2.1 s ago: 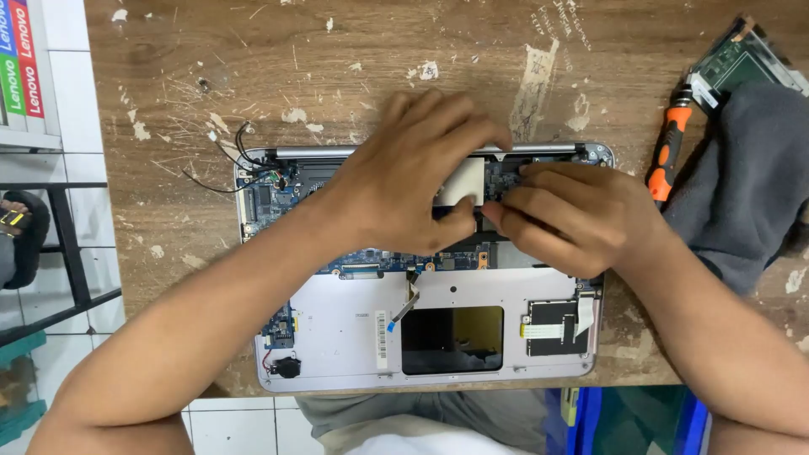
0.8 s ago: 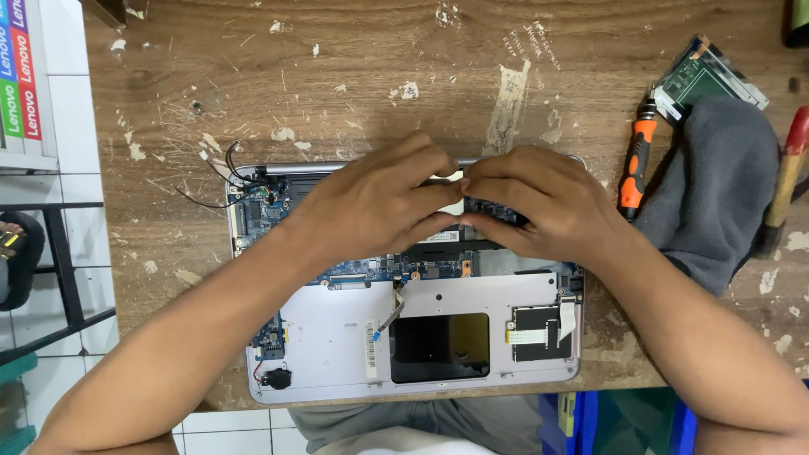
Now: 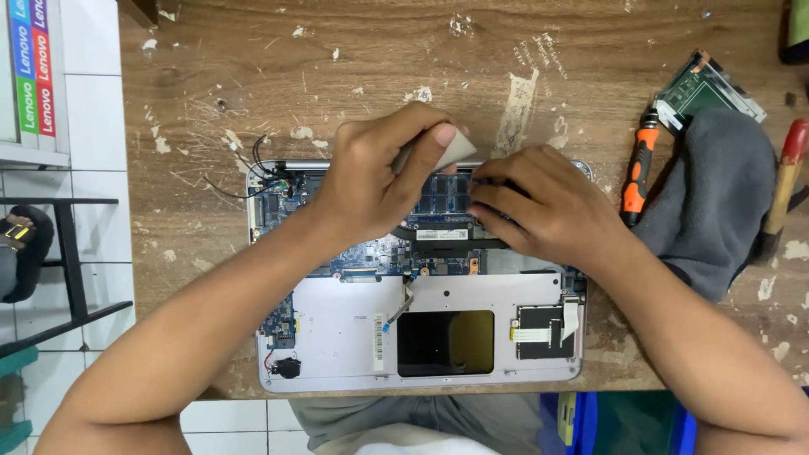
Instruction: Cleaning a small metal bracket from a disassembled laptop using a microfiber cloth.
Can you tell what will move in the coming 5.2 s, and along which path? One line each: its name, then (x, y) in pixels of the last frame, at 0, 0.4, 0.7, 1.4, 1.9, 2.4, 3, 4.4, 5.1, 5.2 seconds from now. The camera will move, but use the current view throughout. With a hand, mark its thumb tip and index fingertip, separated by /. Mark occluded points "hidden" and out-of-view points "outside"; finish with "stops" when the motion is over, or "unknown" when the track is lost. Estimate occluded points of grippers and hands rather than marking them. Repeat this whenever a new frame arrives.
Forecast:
small rectangular metal bracket: (453, 149) (431, 144) (445, 163) (439, 156) (433, 156) (418, 143) (439, 144) (450, 157) (465, 168) (469, 174)
disassembled laptop: (420, 274) (420, 274) (420, 273) (416, 239) (422, 238) (420, 249) (427, 251) (469, 125) stops
gray microfiber cloth: (709, 202) (709, 202) (709, 202) (709, 202) (709, 202) (709, 202) (709, 202) (709, 202) (641, 204) (603, 205)
left hand: (446, 134)/(452, 141) (405, 96)/(469, 92) (372, 88)/(478, 89) (416, 106)/(472, 105) (423, 115)/(461, 103) (345, 92)/(445, 100) (365, 103)/(470, 93) (421, 118)/(478, 117) (436, 136)/(496, 130) (455, 153)/(501, 134)
right hand: (467, 207)/(479, 194) (429, 339)/(436, 306) (443, 401)/(395, 351) (438, 358)/(399, 302) (429, 349)/(414, 287) (439, 259)/(454, 226) (452, 255)/(466, 220) (586, 120)/(601, 122) (642, 183)/(650, 174) (555, 222)/(572, 198)

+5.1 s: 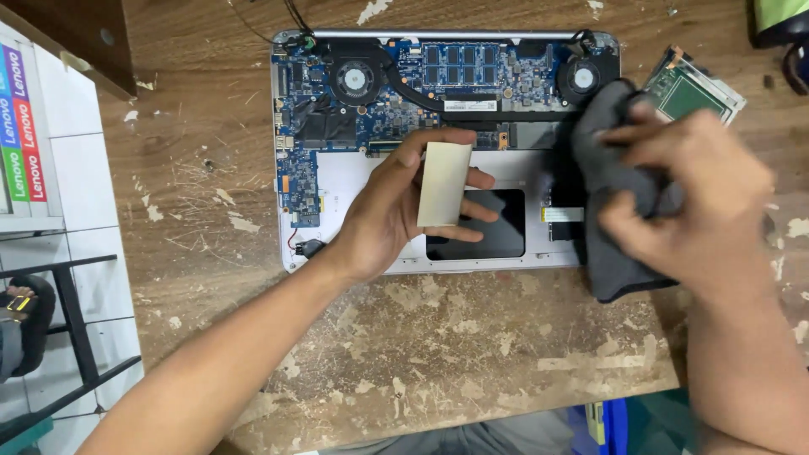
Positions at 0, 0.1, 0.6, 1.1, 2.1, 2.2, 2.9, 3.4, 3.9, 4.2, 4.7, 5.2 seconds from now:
small rectangular metal bracket: (444, 185) (449, 189) (474, 192) (465, 186) (469, 199) (472, 203) (473, 199) (470, 187) (472, 202) (473, 211) (474, 220) (470, 209)
gray microfiber cloth: (622, 196) (584, 202) (614, 185) (626, 188) (617, 180) (613, 178) (615, 178) (619, 181) (617, 184) (621, 185) (611, 188) (595, 189)
left hand: (409, 159)/(469, 143) (432, 171)/(476, 145) (474, 202)/(495, 159) (466, 204)/(492, 164) (476, 223)/(502, 176) (480, 222)/(507, 173) (476, 220)/(497, 166) (473, 209)/(483, 152) (482, 247)/(489, 150) (487, 264)/(484, 167) (479, 269)/(487, 181) (477, 268)/(480, 180)
right hand: (620, 174)/(627, 164) (541, 223)/(555, 197) (503, 195)/(508, 183) (479, 204)/(486, 200) (493, 182)/(503, 173) (492, 183)/(504, 174) (495, 187)/(503, 179) (493, 180)/(502, 168) (498, 186)/(501, 170) (495, 195)/(490, 183) (485, 198)/(511, 203) (474, 225)/(497, 243)

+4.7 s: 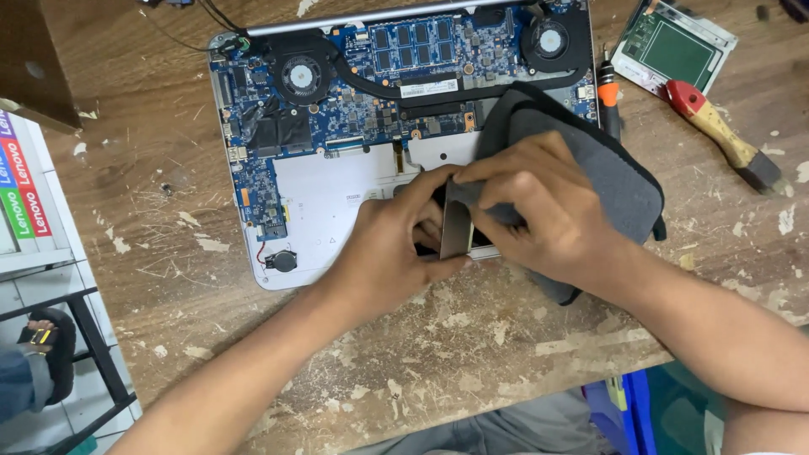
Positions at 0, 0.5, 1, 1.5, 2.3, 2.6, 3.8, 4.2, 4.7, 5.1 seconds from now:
small rectangular metal bracket: (456, 219) (452, 207) (460, 203) (462, 196) (462, 218) (462, 211) (458, 197) (460, 215) (465, 205) (464, 203)
gray microfiber cloth: (584, 183) (568, 185) (570, 190) (575, 193) (585, 191) (586, 190) (588, 193) (574, 196) (576, 194) (584, 203)
left hand: (469, 268)/(465, 175) (466, 268)/(458, 174) (451, 275)/(470, 160) (447, 218)/(469, 160) (450, 227)/(470, 161) (450, 225)/(467, 160) (443, 211)/(465, 156) (451, 218)/(473, 157) (447, 213)/(475, 168) (444, 210)/(466, 163)
right hand: (464, 195)/(489, 200) (454, 226)/(479, 244) (469, 232)/(485, 253) (457, 230)/(481, 251) (459, 204)/(497, 214) (478, 183)/(508, 195) (477, 221)/(509, 231) (466, 219)/(510, 221) (460, 238)/(496, 244) (467, 253)/(500, 258)

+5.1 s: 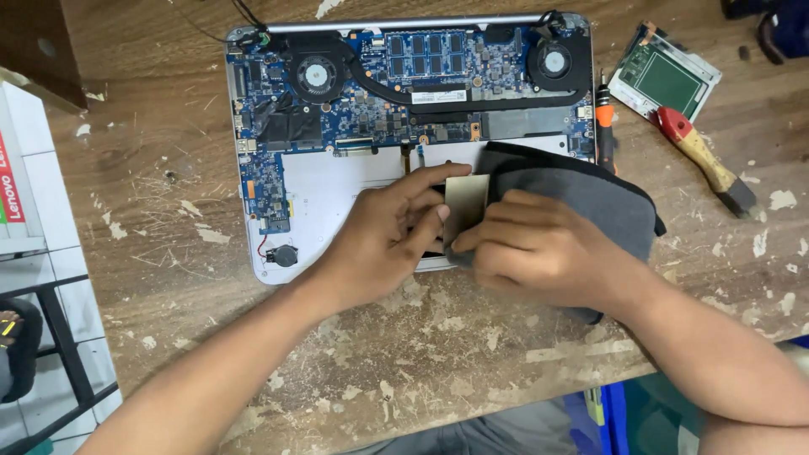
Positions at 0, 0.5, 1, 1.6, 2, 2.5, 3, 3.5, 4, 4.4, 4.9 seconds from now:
small rectangular metal bracket: (465, 210) (459, 199) (453, 216) (465, 231) (460, 260) (461, 261) (465, 225) (461, 228) (463, 227) (463, 223) (462, 211)
gray microfiber cloth: (582, 215) (595, 212) (587, 214) (584, 213) (577, 210) (579, 215) (591, 248) (585, 246) (581, 246) (580, 247) (592, 249)
left hand: (446, 215)/(470, 171) (444, 210)/(460, 161) (467, 252)/(475, 197) (469, 270)/(485, 177) (461, 299)/(489, 195) (465, 312)/(479, 206) (467, 283)/(466, 186) (470, 280)/(465, 190) (466, 271)/(466, 185) (468, 270)/(463, 182) (455, 265)/(455, 179)
right hand: (467, 257)/(499, 264) (477, 227)/(510, 244) (478, 213)/(515, 226) (474, 234)/(511, 235) (480, 269)/(485, 258) (463, 261)/(479, 236) (503, 222)/(510, 207) (473, 226)/(471, 210) (475, 196)/(482, 188) (493, 202)/(499, 193) (471, 247)/(463, 244)

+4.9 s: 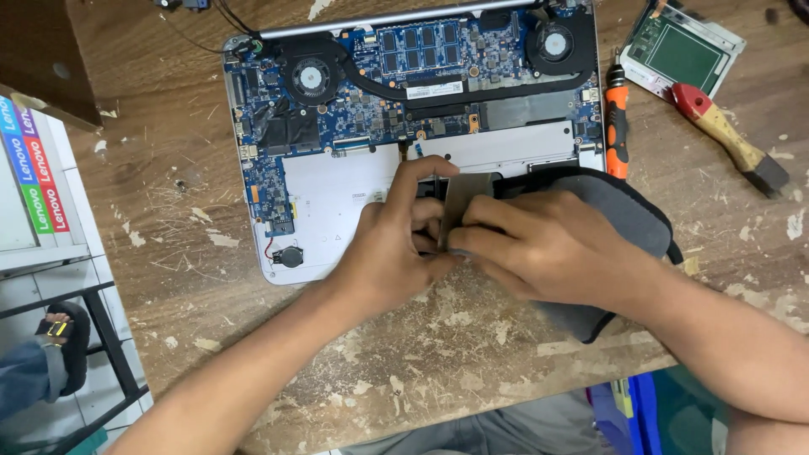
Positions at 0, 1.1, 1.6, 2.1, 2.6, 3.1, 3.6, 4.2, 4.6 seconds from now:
gray microfiber cloth: (599, 240) (582, 239) (584, 240) (587, 240) stops
left hand: (459, 261)/(454, 174) (471, 266)/(461, 177) (473, 259)/(454, 177) (472, 266)/(461, 178) (472, 256)/(464, 156) (470, 262)/(467, 154) (465, 260)/(469, 162) (462, 266)/(471, 165) (466, 265)/(462, 162)
right hand: (474, 243)/(465, 240) (463, 235)/(456, 226) (476, 198)/(479, 193) (481, 202)/(485, 191) (481, 207)/(482, 191) (490, 199)/(486, 192) (485, 203)/(484, 194) stops

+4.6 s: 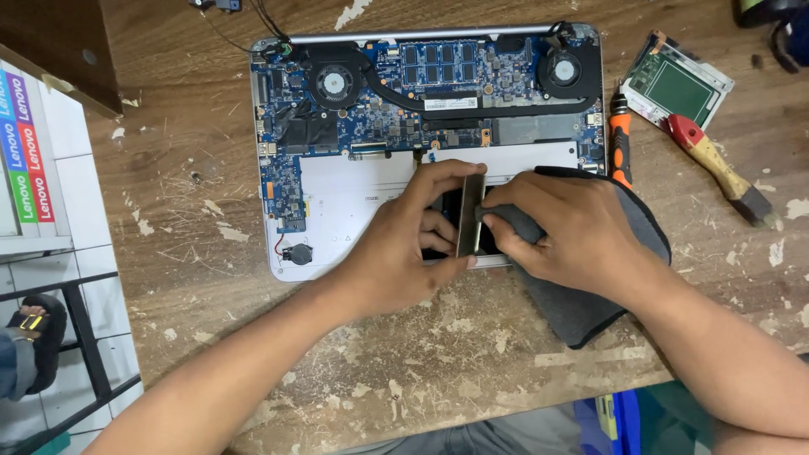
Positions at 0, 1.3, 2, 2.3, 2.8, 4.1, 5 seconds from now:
left hand: (471, 271)/(474, 172) (477, 272)/(476, 172) (478, 273)/(478, 173) (478, 273)/(478, 173) (477, 272)/(477, 174) (479, 259)/(489, 184) (476, 258)/(490, 210)
right hand: (489, 214)/(492, 203) (487, 217)/(490, 205) (485, 219)/(491, 205) (486, 220)/(491, 205) (488, 219)/(496, 202) (492, 219)/(500, 208) (484, 233)/(478, 231)

